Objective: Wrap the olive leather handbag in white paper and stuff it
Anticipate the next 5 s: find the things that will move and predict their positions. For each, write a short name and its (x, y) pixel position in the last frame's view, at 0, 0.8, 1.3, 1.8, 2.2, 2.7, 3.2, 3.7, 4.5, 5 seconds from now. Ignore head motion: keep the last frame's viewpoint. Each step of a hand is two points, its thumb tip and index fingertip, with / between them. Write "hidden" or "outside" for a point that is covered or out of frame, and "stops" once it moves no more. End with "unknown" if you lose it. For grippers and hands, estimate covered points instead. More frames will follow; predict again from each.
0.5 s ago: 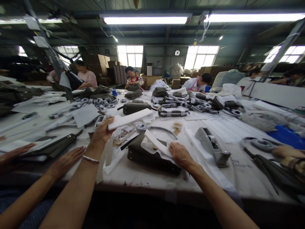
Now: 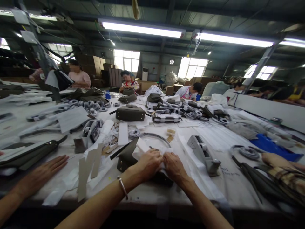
folded white wrapping paper: (149, 151) (149, 160) (150, 160) (151, 162) (152, 158) (148, 160) (153, 157) stops
piece of clear tape: (163, 209) (163, 209) (163, 209) (163, 209) (177, 195) (162, 208) (166, 177) (170, 154) (168, 155) (167, 155)
left hand: (162, 167)/(162, 164) (162, 181)/(162, 176) (160, 179)/(165, 169) (159, 181)/(165, 174) (159, 172)/(165, 168) (154, 174)/(164, 171) (158, 171)/(169, 167) (159, 171)/(168, 168) (159, 172)/(167, 169) (160, 171)/(165, 167)
right hand: (164, 157)/(164, 161) (164, 170)/(163, 175) (163, 178)/(157, 175) (170, 211)/(160, 198) (175, 194)/(169, 192) (164, 214)/(158, 207) (162, 209)/(161, 205) (164, 156)/(162, 151) (166, 164)/(163, 162) (162, 177)/(162, 166)

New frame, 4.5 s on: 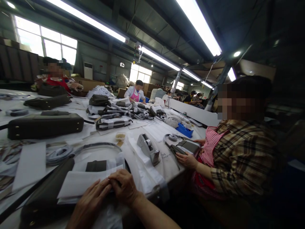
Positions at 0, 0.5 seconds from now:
right hand: (110, 182)/(107, 180) (105, 201)/(106, 186)

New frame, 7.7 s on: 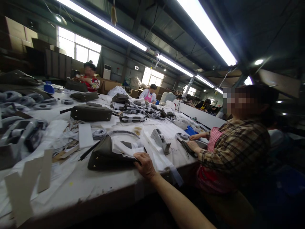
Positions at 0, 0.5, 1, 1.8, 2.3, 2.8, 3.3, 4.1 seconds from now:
white foam tube: hidden hidden (104, 143) (115, 129) (122, 121) (117, 170) (115, 164) (116, 163)
white foam tube: hidden hidden (108, 132) (112, 122) (115, 125) (110, 131) stops
white foam tube: hidden hidden hidden hidden (126, 121) (112, 122) stops

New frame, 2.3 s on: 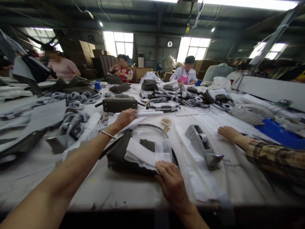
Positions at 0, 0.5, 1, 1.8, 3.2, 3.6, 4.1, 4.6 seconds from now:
white foam tube: (143, 114) (125, 190) (127, 175) (131, 172) (132, 174) (131, 174) stops
white foam tube: (136, 119) (131, 125) stops
white foam tube: (152, 113) (136, 114) stops
piece of clear tape: (161, 221) (161, 221) (161, 221) (161, 221) (161, 221) (161, 217) (159, 191) (157, 159)
left hand: (135, 118)/(138, 114) (121, 190)/(132, 186) (130, 177)/(137, 171) (145, 173)/(145, 173) (156, 173)/(160, 168) (155, 174)/(161, 170) (155, 176)/(159, 171) (157, 182)/(157, 175)
right hand: (158, 175)/(155, 165) (159, 174)/(155, 167) (158, 181)/(154, 167) (160, 180)/(155, 168) (175, 216)/(162, 205) (164, 211)/(153, 208) (160, 192)/(149, 189) (153, 167)/(152, 170)

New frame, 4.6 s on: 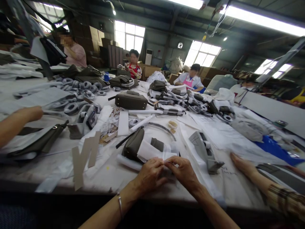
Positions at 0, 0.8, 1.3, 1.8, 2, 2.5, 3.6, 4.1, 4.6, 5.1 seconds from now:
piece of clear tape: hidden hidden hidden (169, 172) (166, 189) (163, 195) (168, 156) (169, 156) hidden hidden
left hand: (166, 177)/(166, 170) (166, 171)/(169, 166) (165, 170)/(169, 167) (164, 176)/(169, 170) (163, 174)/(168, 171) (163, 173)/(169, 171) (167, 169)/(169, 165) (171, 178)/(171, 166) (171, 176)/(173, 165) (171, 176)/(173, 165)
right hand: (165, 163)/(164, 166) (166, 145)/(164, 146) (179, 159)/(171, 153) (171, 173)/(166, 171) (172, 188)/(164, 188) (170, 202)/(161, 202) (168, 156)/(169, 158) (168, 154)/(172, 151) unknown

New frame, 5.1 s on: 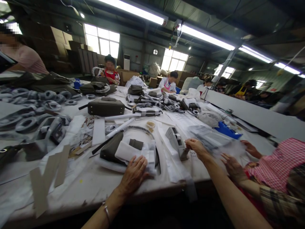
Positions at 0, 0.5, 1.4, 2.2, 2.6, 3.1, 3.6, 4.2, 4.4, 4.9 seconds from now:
olive leather handbag: (126, 151) (126, 151) (126, 151) (126, 151) (126, 151) (131, 156) (132, 162) (131, 163) (132, 163) (131, 159)
left hand: (148, 171)/(149, 161) (148, 171)/(149, 161) (149, 173)/(148, 162) (149, 174)/(149, 162) (145, 170)/(148, 160) (127, 163)/(127, 156) (127, 148)/(137, 145) (133, 146)/(132, 149) (123, 152)/(121, 155) (109, 173)/(117, 162)
right hand: (186, 141)/(186, 143) (190, 154)/(193, 159) (145, 154)/(144, 149) (146, 146)/(146, 143) (138, 166)/(136, 156) (138, 164)/(137, 156) (136, 166)/(138, 152) (138, 165)/(139, 151) (136, 164)/(135, 153) (125, 177)/(129, 153)

